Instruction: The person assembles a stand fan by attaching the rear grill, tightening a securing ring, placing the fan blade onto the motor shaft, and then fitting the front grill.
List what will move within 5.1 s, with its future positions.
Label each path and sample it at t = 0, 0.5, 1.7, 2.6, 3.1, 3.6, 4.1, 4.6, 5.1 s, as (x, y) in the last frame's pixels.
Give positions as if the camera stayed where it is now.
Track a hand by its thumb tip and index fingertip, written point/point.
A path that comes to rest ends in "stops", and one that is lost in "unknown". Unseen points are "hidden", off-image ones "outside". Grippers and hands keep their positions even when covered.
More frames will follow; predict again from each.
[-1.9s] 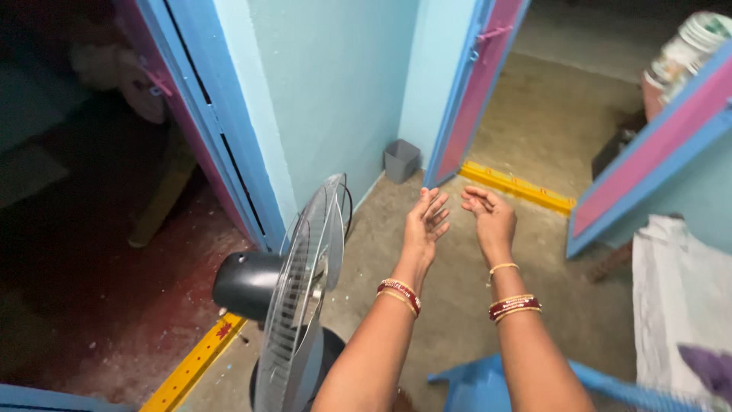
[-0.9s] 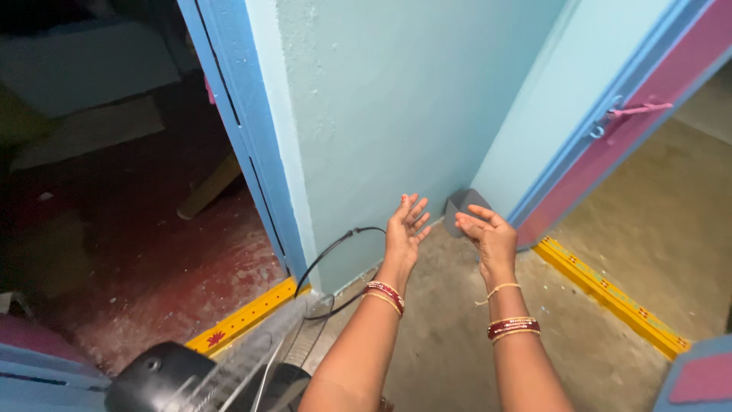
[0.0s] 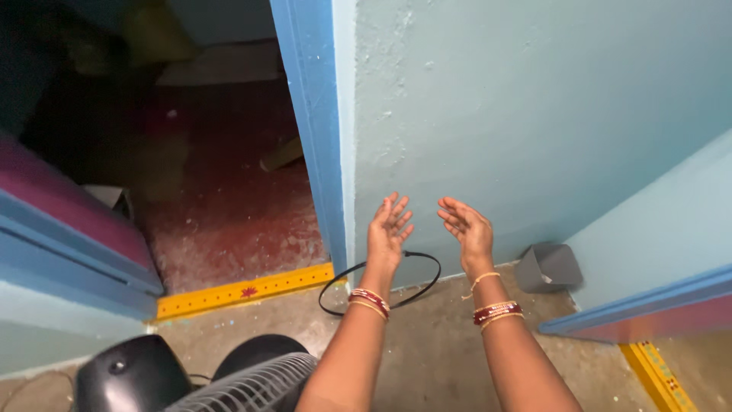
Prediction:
black fan guard securing ring: (380, 284) (380, 284) (385, 296) (408, 304) (444, 354) (456, 378) outside outside outside
left hand: (387, 200)/(396, 194) (381, 238)/(382, 231) (374, 271)/(370, 265) (424, 275)/(421, 253) (507, 288)/(507, 258) (516, 317)/(500, 272) outside/(382, 400) outside outside
right hand: (463, 208)/(448, 200) (457, 230)/(444, 231) (450, 279)/(439, 279) (465, 251)/(465, 237) (521, 231)/(510, 219) (517, 240)/(507, 224) (436, 319)/(422, 301) outside outside/(211, 403)

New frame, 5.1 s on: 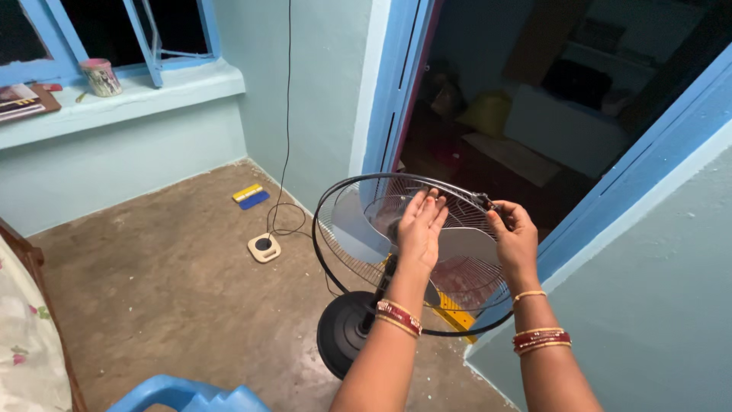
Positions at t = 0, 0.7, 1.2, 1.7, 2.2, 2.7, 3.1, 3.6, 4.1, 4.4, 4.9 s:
black fan guard securing ring: (414, 255) (420, 247) (422, 241) (414, 260) (414, 256) (416, 244) (424, 237) (427, 245) stops
left hand: (430, 202)/(426, 190) (413, 186)/(397, 174) (419, 187)/(399, 170) (443, 187)/(442, 177) (439, 186)/(444, 178) (440, 188)/(443, 179) (433, 186)/(440, 181) (425, 191)/(436, 185) (434, 204)/(437, 183) (476, 227)/(508, 206) (506, 248)/(504, 243)
right hand: (487, 212)/(490, 205) (476, 206)/(481, 200) (477, 206)/(481, 199) (478, 206)/(481, 199) (479, 211)/(480, 194) (493, 235)/(493, 212) (498, 235)/(499, 216) (499, 236)/(499, 222) (510, 261)/(512, 237) (512, 265)/(515, 241) (513, 277)/(517, 265)

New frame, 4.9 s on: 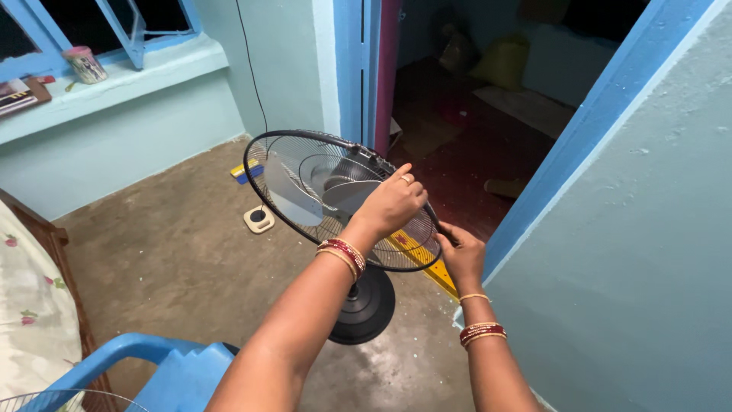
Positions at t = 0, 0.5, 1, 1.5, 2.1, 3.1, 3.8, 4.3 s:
black fan guard securing ring: (343, 201) (344, 205) (344, 209) (343, 206) (344, 200) (349, 196) (358, 184) (374, 177)
left hand: (416, 202)/(418, 198) (403, 195)/(411, 190) (392, 187)/(400, 182) (394, 187)/(396, 186) (399, 187)/(406, 175) (400, 197)/(425, 157) (418, 268)/(417, 265) (427, 267)/(428, 264)
right hand: (436, 233)/(440, 221) (433, 229)/(437, 216) (430, 222)/(431, 210) (429, 225)/(431, 215) (438, 233)/(442, 218) (429, 249)/(456, 209) (445, 252)/(455, 236) (445, 258)/(451, 251)

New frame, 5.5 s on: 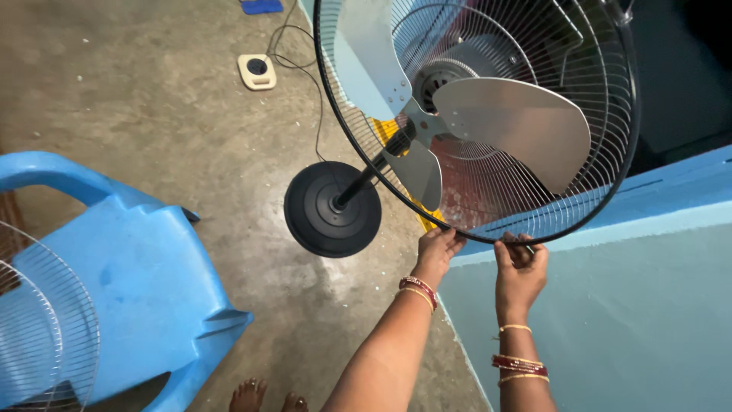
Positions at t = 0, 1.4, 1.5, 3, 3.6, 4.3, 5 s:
black fan guard securing ring: (476, 101) (502, 114) (504, 116) (492, 148) (495, 154) (494, 137) (473, 125)
left hand: (453, 231)/(451, 226) (376, 187)/(371, 181) (371, 180)/(364, 177) (324, 124)/(352, 135) (315, 83)/(336, 79) (335, 23)/(332, 8) (369, 1)/outside
right hand: (500, 243)/(519, 239) (452, 236)/(459, 233) (450, 237)/(458, 234) (391, 185)/(383, 179) (357, 145)/(367, 136) (333, 78)/(334, 71) outside

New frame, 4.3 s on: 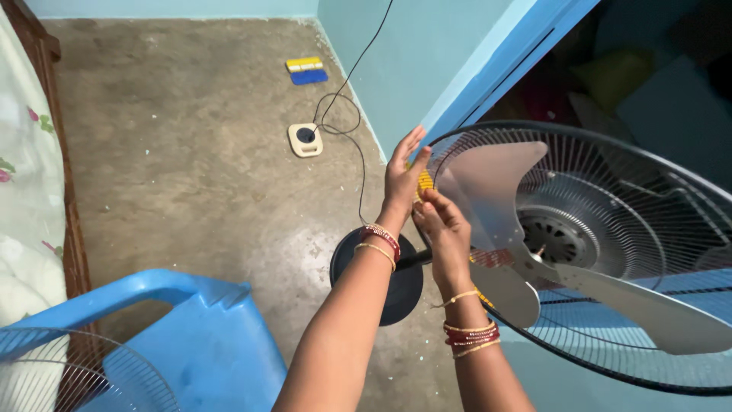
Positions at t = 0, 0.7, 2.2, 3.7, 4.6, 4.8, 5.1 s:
black fan guard securing ring: (589, 252) (666, 305) outside hidden hidden hidden hidden
round wire front fan grill: (74, 375) (74, 375) (74, 375) (74, 375) (74, 375) (74, 375) (93, 394)
left hand: (429, 148)/(420, 127) (476, 140)/(478, 132) (709, 224)/(717, 210) (631, 250)/(726, 183) outside outside outside
right hand: (428, 205)/(425, 193) (578, 151)/(593, 138) outside outside outside outside outside

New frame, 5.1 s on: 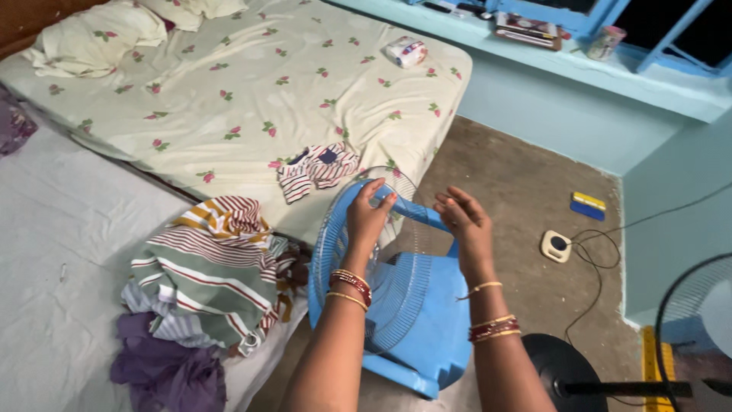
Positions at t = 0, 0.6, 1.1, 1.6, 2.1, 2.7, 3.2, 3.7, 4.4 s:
round wire front fan grill: (372, 259) (386, 271) (417, 267) (458, 266) (567, 311) (723, 403) outside outside outside
left hand: (396, 196)/(383, 180) (350, 238)/(342, 208) (405, 233)/(395, 199) (461, 215)/(443, 191) (596, 249)/(563, 216) (588, 335)/(580, 332) (698, 373)/(665, 347) (686, 319)/(630, 294) (595, 333)/(586, 336)
right hand: (452, 203)/(452, 189) (411, 194)/(406, 189) (416, 201)/(403, 202) (496, 226)/(456, 222) (655, 330)/(651, 318) outside outside outside outside

